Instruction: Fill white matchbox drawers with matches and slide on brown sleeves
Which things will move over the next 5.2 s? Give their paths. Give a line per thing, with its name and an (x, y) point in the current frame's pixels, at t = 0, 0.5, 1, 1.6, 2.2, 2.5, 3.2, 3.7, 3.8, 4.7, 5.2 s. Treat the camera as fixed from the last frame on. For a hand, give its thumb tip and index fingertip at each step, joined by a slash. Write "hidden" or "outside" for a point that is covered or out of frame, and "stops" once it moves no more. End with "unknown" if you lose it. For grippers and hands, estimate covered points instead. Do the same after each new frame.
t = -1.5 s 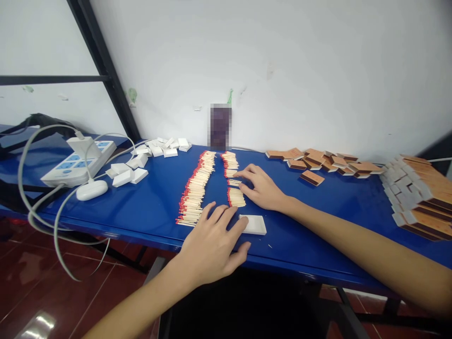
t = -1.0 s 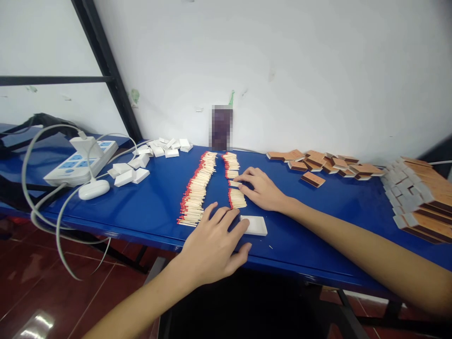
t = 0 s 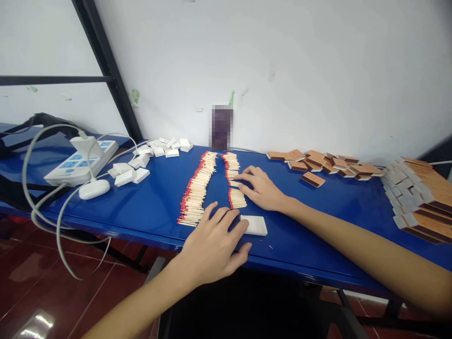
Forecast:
right hand: (239, 184)/(232, 180) (239, 184)/(233, 182) (238, 184)/(232, 177) (239, 185)/(232, 179) (239, 187)/(234, 182) (237, 201)/(228, 185) (237, 201)/(227, 185) (237, 197)/(231, 185) (237, 197)/(231, 185) (236, 204)/(229, 187) (236, 206)/(229, 187)

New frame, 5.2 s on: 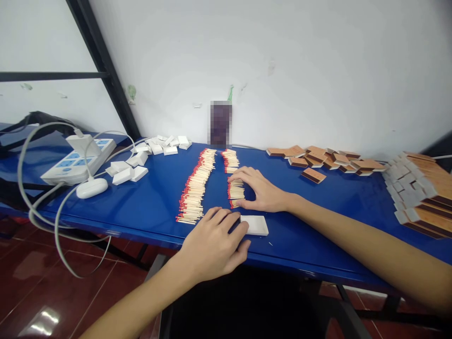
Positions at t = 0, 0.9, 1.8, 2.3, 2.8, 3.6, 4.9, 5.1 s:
right hand: (235, 204)/(228, 185) (234, 200)/(228, 184) (235, 194)/(229, 181) (234, 195)/(228, 181) (234, 191)/(229, 180) stops

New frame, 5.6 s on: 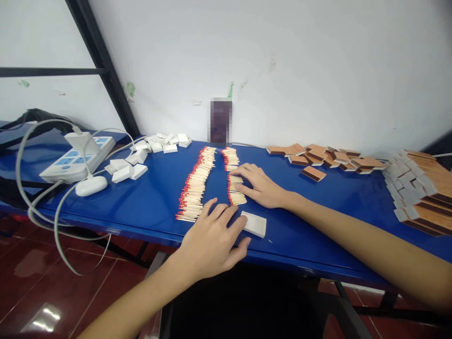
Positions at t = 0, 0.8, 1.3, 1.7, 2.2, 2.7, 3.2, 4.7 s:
right hand: (236, 186)/(229, 177) (235, 186)/(229, 177) (235, 182)/(230, 174) (235, 184)/(230, 175) (236, 181)/(230, 173) (235, 183)/(230, 173) (236, 180)/(231, 173) (235, 177)/(229, 168)

